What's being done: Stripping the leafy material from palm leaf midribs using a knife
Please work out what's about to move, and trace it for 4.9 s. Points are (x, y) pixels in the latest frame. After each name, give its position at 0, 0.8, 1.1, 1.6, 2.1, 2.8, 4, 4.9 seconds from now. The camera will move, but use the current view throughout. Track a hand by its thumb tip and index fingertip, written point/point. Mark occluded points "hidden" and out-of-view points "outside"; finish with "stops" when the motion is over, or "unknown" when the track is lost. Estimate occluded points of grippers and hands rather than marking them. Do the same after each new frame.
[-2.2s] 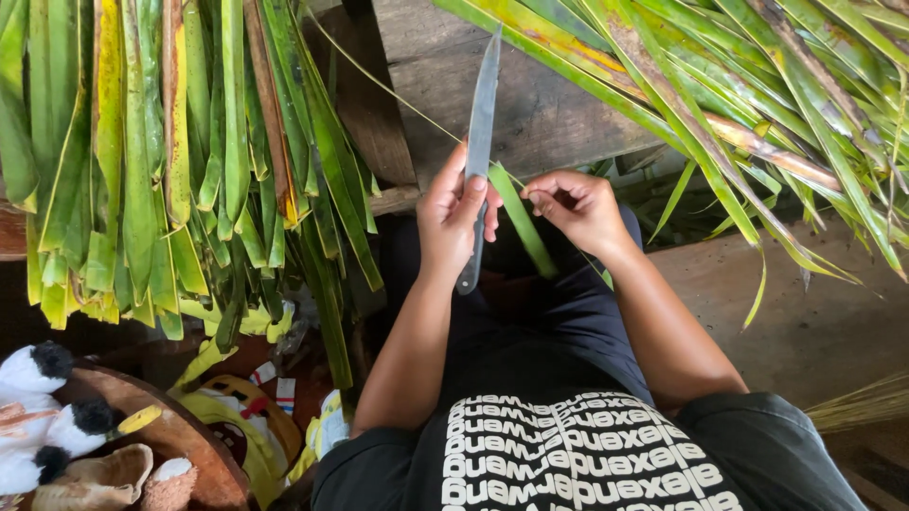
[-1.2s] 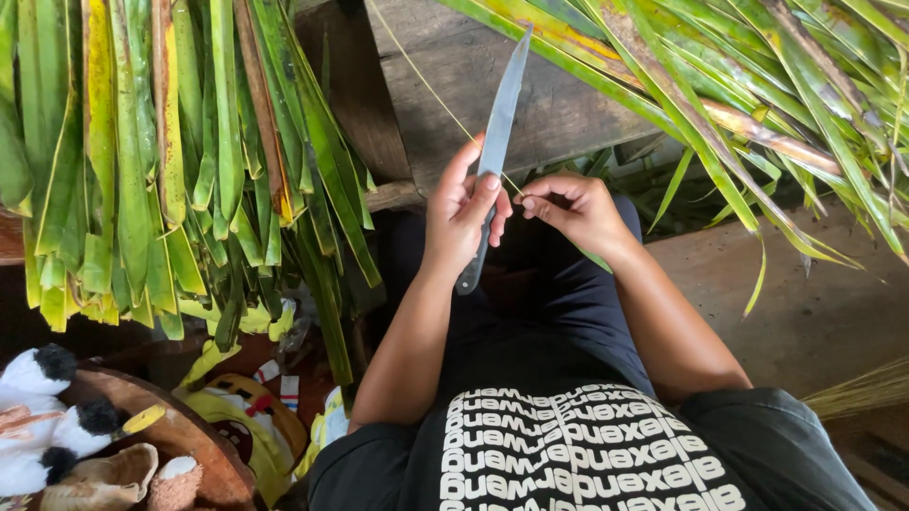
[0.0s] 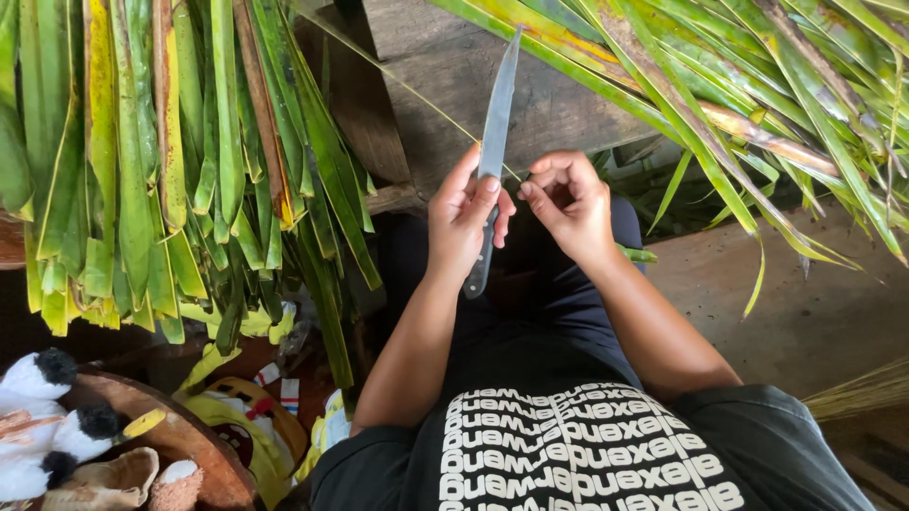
black-handled kitchen knife: (491, 160) (498, 170) (496, 170) (499, 176) (513, 191) (517, 187) (493, 172) (488, 153)
palm leaflet with thin midrib: (472, 139) (481, 141) (480, 142) (482, 145) (494, 156) (500, 151) (476, 129) (471, 122)
left hand: (494, 183)/(481, 141) (509, 191)/(491, 146) (508, 191)/(488, 146) (499, 189)/(490, 145) (511, 205)/(497, 148) (514, 199)/(508, 152) (495, 180)/(479, 133) (490, 169)/(473, 118)
right hand: (526, 186)/(533, 171) (516, 194)/(516, 186) (518, 193)/(518, 190) (521, 195)/(521, 187) (525, 187)/(524, 189) (528, 172)/(528, 176) (533, 184)/(533, 184) (526, 181)/(523, 175)

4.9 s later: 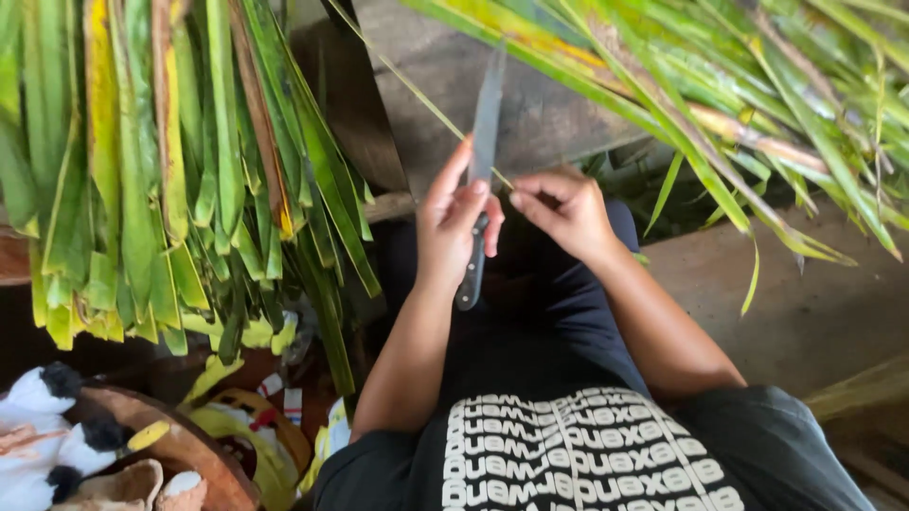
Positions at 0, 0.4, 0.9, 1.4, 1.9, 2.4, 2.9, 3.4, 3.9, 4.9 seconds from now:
black-handled kitchen knife: (481, 169) (520, 210) (482, 173) (498, 201) (488, 191) (481, 187) (486, 190) (482, 188) (448, 163) (484, 188)
palm leaflet with thin midrib: (464, 139) (500, 176) (461, 141) (486, 158) (469, 155) (461, 145) (463, 153) (456, 152) (422, 126) (457, 156)
left hand: (483, 184)/(466, 136) (518, 221)/(506, 175) (481, 188)/(470, 140) (499, 212)/(488, 164) (489, 202)/(473, 158) (481, 195)/(465, 152) (487, 199)/(469, 155) (484, 198)/(466, 153) (450, 178)/(416, 132) (483, 204)/(470, 157)
right hand: (519, 195)/(516, 189) (527, 210)/(528, 207) (506, 221)/(501, 206) (508, 199)/(506, 184) (511, 201)/(505, 186) (516, 198)/(505, 186) (518, 194)/(504, 183) (540, 192)/(522, 179) (562, 187)/(544, 172) (522, 224)/(525, 231)

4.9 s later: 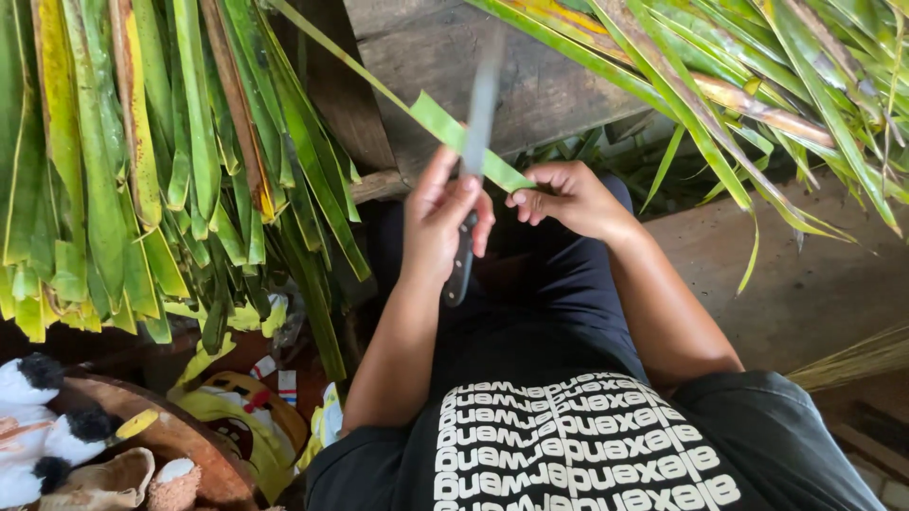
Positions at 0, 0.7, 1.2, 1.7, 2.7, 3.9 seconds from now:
black-handled kitchen knife: (473, 162) (513, 195) (501, 183) (492, 180) (480, 149) (461, 140)
palm leaflet with thin midrib: (445, 128) (447, 104) (425, 119) (418, 116) (427, 106) (440, 110)
left hand: (473, 179)/(458, 128) (509, 210)/(500, 151) (496, 196)/(489, 147) (491, 190)/(485, 148) (478, 163)/(476, 135) (456, 153)/(444, 115)
right hand: (515, 201)/(518, 207) (522, 175)/(517, 174) (510, 163)/(515, 171) (508, 168)/(508, 167) (509, 179)/(503, 177) (508, 183)/(493, 164)

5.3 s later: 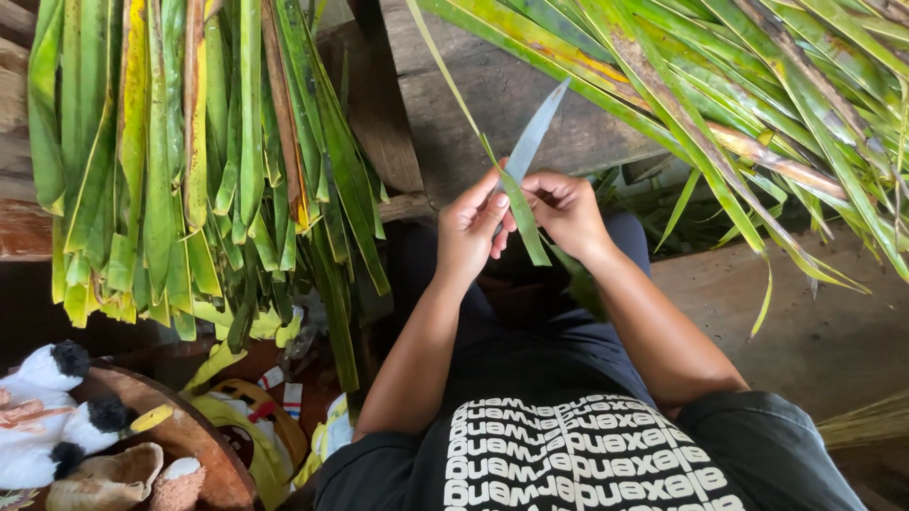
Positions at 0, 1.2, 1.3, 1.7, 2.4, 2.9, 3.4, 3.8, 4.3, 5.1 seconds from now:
black-handled kitchen knife: (510, 179) (540, 201) (545, 199) (529, 181) (532, 192) (515, 194) (520, 193) (495, 160) (493, 161) (486, 164)
palm leaflet with thin midrib: (491, 153) (645, 146) (667, 160) (655, 203) (586, 224) (539, 206) (544, 205) (530, 203) (541, 207) (541, 219)
left hand: (505, 198)/(503, 161) (531, 215)/(533, 185) (536, 215)/(538, 179) (522, 193)/(520, 155) (524, 207)/(526, 171) (510, 209)/(509, 171) (514, 204)/(512, 169) (487, 185)/(481, 153) (487, 181)/(481, 150) (482, 181)/(466, 144)
right hand: (515, 199)/(508, 194) (630, 145)/(621, 140) (645, 157)/(634, 150) (641, 199)/(631, 196) (543, 213)/(534, 211) (524, 201)/(517, 208) (534, 198)/(527, 210) (536, 209)/(527, 207) (540, 205)/(529, 199) (536, 219)/(531, 210)

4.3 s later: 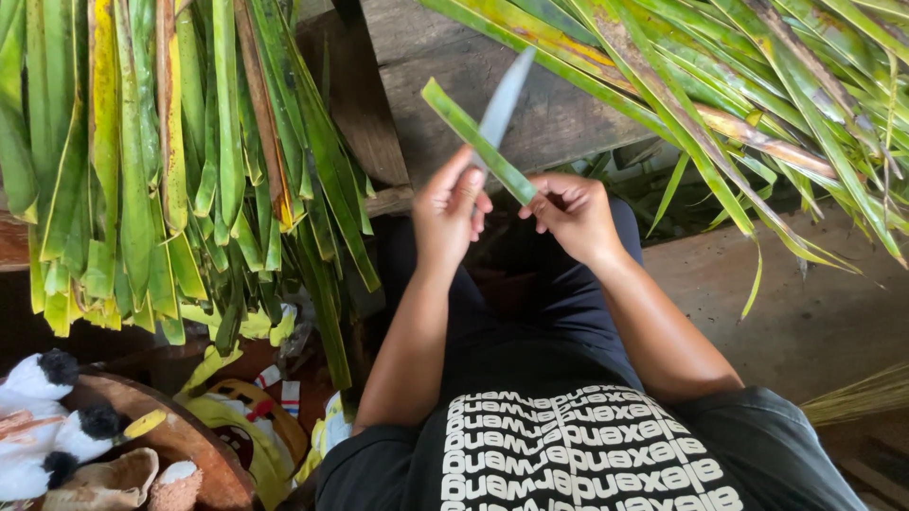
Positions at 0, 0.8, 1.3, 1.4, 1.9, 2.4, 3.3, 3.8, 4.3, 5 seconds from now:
black-handled kitchen knife: (481, 153) (474, 157) (482, 162) (480, 160) (504, 173) (501, 176) (500, 170) (507, 171) (482, 160) (486, 161)
left hand: (476, 173)/(469, 142) (470, 174)/(453, 136) (480, 177)/(471, 143) (477, 175)/(469, 144) (502, 190)/(493, 146) (497, 194)/(488, 149) (493, 185)/(496, 156) (501, 189)/(505, 161) (480, 180)/(472, 144) (481, 182)/(450, 135)
right hand: (530, 196)/(519, 191) (527, 211)/(521, 201) (534, 207)/(532, 205) (538, 205)/(534, 205) (536, 197)/(533, 197) (535, 201)/(530, 197) (529, 201)/(524, 199) (519, 192)/(510, 187) (522, 200)/(510, 194) (521, 204)/(502, 178)

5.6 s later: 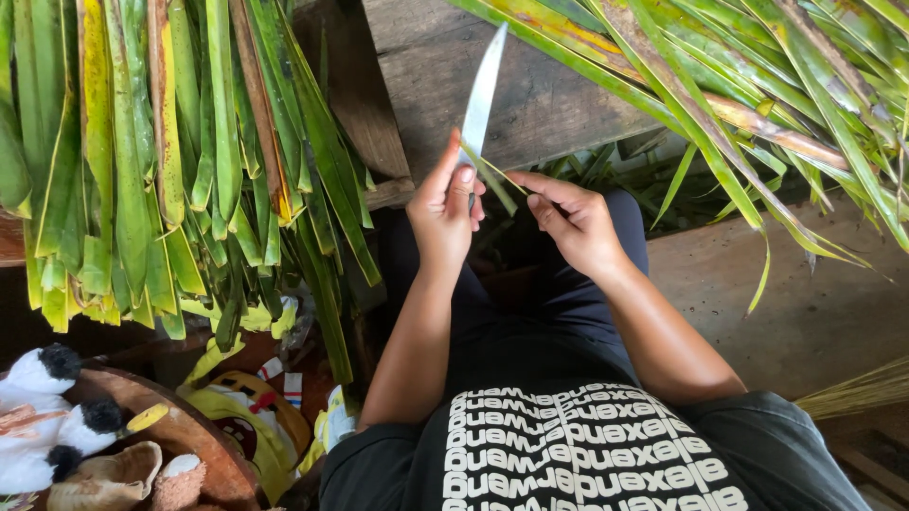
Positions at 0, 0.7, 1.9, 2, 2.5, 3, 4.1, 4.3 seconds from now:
black-handled kitchen knife: (470, 149) (497, 146) (538, 200) (531, 197) (531, 195) (523, 188) (522, 183) (528, 199)
palm leaflet with thin midrib: (525, 194) (543, 188) (533, 175) (523, 173) (521, 173) (510, 173) (508, 167) (520, 176)
left hand: (466, 170)/(453, 136) (481, 170)/(489, 136) (533, 216)/(530, 164) (527, 211)/(525, 163) (526, 210)/(522, 159) (519, 204)/(520, 158) (515, 200)/(514, 154) (526, 213)/(523, 164)
right hand: (532, 201)/(513, 177) (552, 197)/(533, 171) (548, 187)/(544, 194) (544, 190)/(542, 196) (545, 190)/(538, 191) (540, 197)/(531, 195) stops

